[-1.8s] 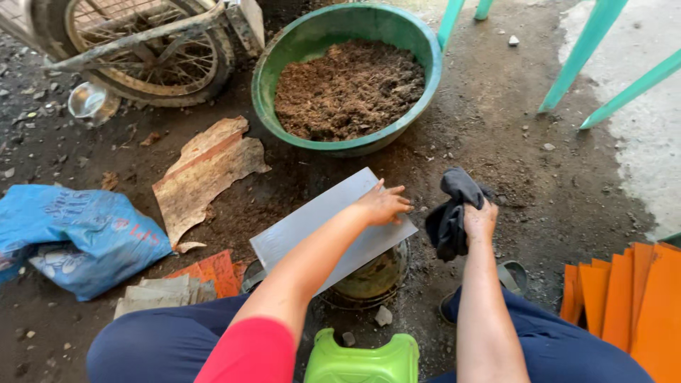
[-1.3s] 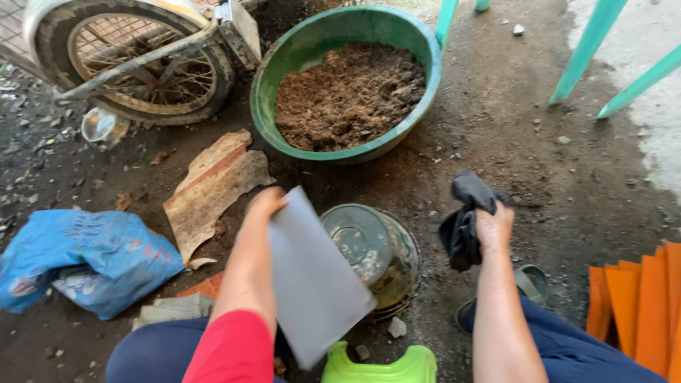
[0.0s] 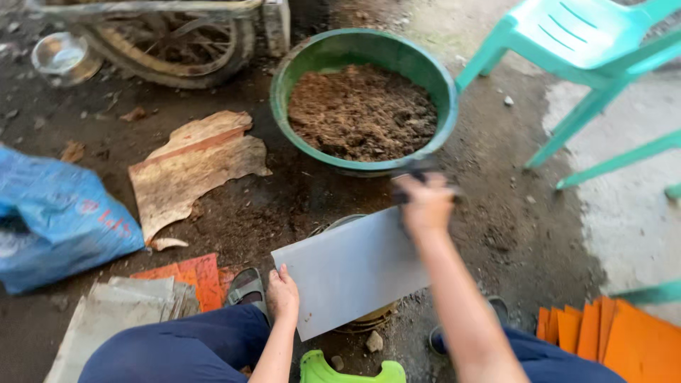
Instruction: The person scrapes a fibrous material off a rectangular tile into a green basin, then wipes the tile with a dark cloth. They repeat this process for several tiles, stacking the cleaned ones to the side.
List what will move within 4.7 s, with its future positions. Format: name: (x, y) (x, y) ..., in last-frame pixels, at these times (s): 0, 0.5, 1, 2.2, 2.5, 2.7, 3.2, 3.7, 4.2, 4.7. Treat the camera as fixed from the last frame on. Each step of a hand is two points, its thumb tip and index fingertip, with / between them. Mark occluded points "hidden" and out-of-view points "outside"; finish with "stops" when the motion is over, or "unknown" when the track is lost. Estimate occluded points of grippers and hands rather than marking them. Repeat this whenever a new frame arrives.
gray rectangular tile: (353, 271) (340, 271) (344, 266) (368, 213) (367, 229) (353, 237) (392, 235) (371, 233) (365, 227) (371, 203)
dark cloth: (420, 183) (417, 247) (402, 233) (450, 205) (482, 181) (390, 181) (331, 206) (494, 224) (441, 243) (481, 150)
left hand: (283, 261)/(281, 270) (281, 263)/(271, 265) (284, 256)/(272, 256) (276, 211)/(278, 205) (290, 226)/(291, 220) (297, 229)/(296, 219) (296, 233)/(294, 225) (293, 227)/(291, 224) (282, 227)/(278, 221) (300, 223)/(269, 210)
right hand: (404, 187)/(409, 180) (395, 272)/(391, 264) (377, 256)/(359, 242) (462, 199)/(467, 181) (489, 180)/(481, 158) (353, 213)/(344, 207) (332, 242)/(321, 232) (518, 201)/(517, 191) (452, 218)/(455, 202) (426, 160)/(427, 138)

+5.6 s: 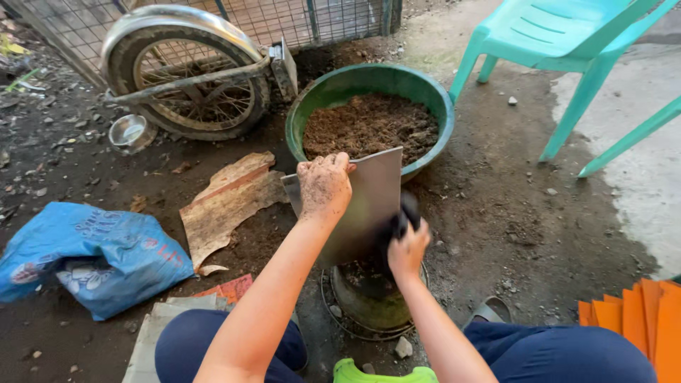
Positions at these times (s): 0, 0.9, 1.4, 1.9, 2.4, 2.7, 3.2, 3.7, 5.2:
gray rectangular tile: (360, 210) (384, 255) (398, 251) (374, 269) (387, 270) (365, 278) (385, 269) (365, 265) (380, 275)
dark cloth: (400, 223) (504, 239) (335, 231) (424, 232) (358, 228) (364, 227) (349, 252) (490, 243) (334, 268)
left hand: (351, 165)/(345, 168) (322, 284)/(335, 276) (335, 277)/(333, 274) (327, 295)/(323, 291) (324, 289)/(320, 283) (319, 292)/(310, 286) (321, 290)/(315, 291) (304, 258)/(287, 257) (306, 285)/(300, 291)
right hand: (399, 234)/(400, 209) (529, 234)/(536, 219) (336, 259)/(328, 245) (431, 250)/(426, 242) (341, 255)/(342, 239) (348, 248)/(353, 232) (325, 284)/(323, 275) (489, 227)/(507, 228) (310, 289)/(301, 276)

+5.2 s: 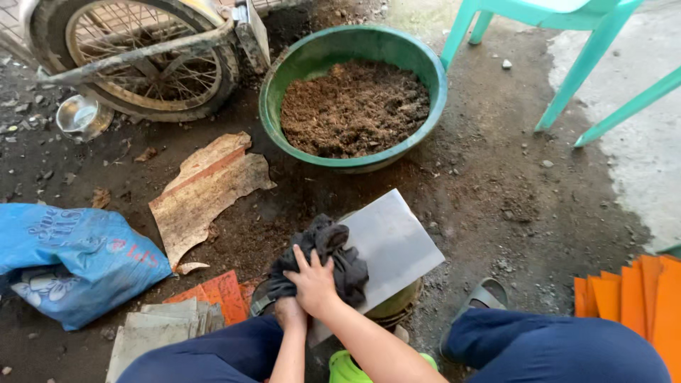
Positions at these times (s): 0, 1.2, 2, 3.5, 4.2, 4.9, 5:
gray rectangular tile: (370, 259) (378, 254) (343, 270) stops
dark cloth: (322, 261) (348, 268) (446, 189) (342, 248) (255, 186) (176, 193) (173, 182)
left hand: (293, 277)/(288, 283) (285, 277)/(283, 281) (260, 218)/(261, 221) (263, 189)/(255, 182) (254, 180)/(279, 176) (196, 179)/(174, 174) (212, 172)/(193, 166)
right hand: (298, 285)/(287, 271) (333, 310)/(325, 301) (470, 168)/(467, 149) (260, 218)/(242, 188) (274, 175)/(271, 156) (254, 211)/(241, 199) (268, 214)/(250, 192)

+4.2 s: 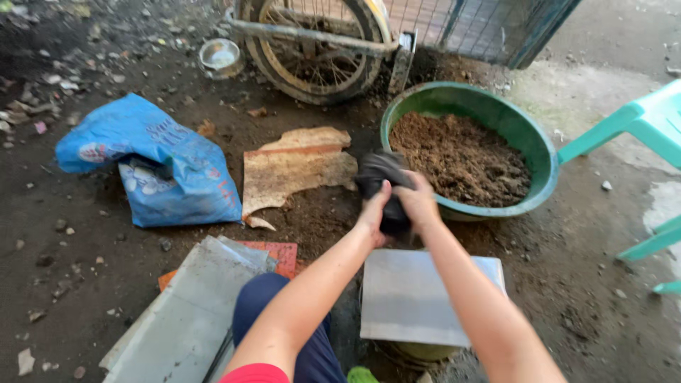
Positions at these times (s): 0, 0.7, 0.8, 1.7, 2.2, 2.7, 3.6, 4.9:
dark cloth: (385, 189) (324, 164) (331, 155) (350, 159) (372, 170) (381, 160) (408, 147) (368, 172)
left hand: (383, 184)/(393, 189) (329, 159)/(314, 146) (350, 160)/(337, 148) (365, 171)/(349, 154) (341, 239)/(371, 215) (369, 243)/(368, 242) (361, 208)/(383, 193) (361, 173)/(359, 167)
right hand: (396, 187)/(398, 170) (360, 208)/(350, 192) (367, 216)/(359, 190) (390, 143)/(375, 146) (383, 180)/(375, 162) (387, 179)/(376, 175) (399, 156)/(390, 151) (394, 168)/(406, 159)

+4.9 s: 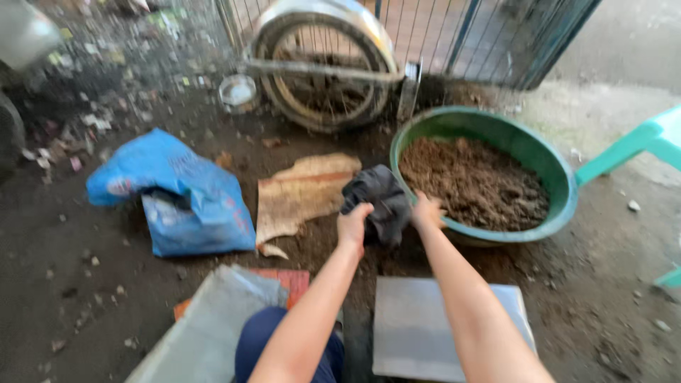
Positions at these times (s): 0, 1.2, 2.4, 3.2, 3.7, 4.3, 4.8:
gray rectangular tile: (436, 330) (452, 333) (440, 329) (466, 288) (489, 302) (459, 329) (450, 321)
dark cloth: (378, 202) (413, 297) (544, 329) (565, 255) (619, 338) (590, 338) (427, 291)
left hand: (371, 203)/(369, 196) (357, 301)/(360, 311) (385, 311)/(375, 323) (409, 281)/(401, 279) (406, 278)/(405, 276) (392, 323)/(394, 314) (387, 336)/(388, 329)
right hand: (404, 196)/(416, 186) (392, 318)/(399, 284) (521, 339)/(524, 327) (549, 281)/(551, 256) (620, 327)/(616, 306) (593, 336)/(587, 312) (423, 310)/(417, 301)

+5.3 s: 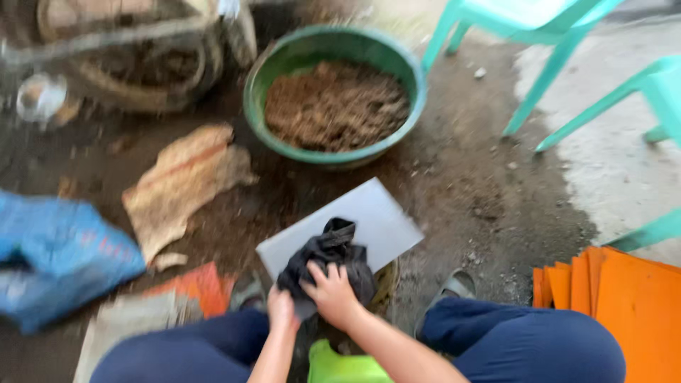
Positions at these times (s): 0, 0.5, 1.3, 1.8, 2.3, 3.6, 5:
gray rectangular tile: (346, 236) (288, 134) (645, 340) stops
dark cloth: (328, 264) (362, 244) (361, 237) (360, 234) (359, 220) (432, 207) (466, 197)
gray rectangular tile: (122, 323) (122, 323) (122, 323) (122, 323) (122, 323) (202, 165) (348, 239)
left hand: (287, 274)/(289, 267) (230, 176)/(224, 164) (651, 206)/(633, 142) (51, 237)/(39, 226) outside (129, 290)/(136, 297) (283, 259)/(284, 266)
right hand: (322, 284)/(311, 273) (349, 258)/(342, 248) (331, 254)/(330, 237) (340, 246)/(333, 237) (348, 246)/(342, 227) (438, 198)/(450, 179) (444, 190)/(446, 176)

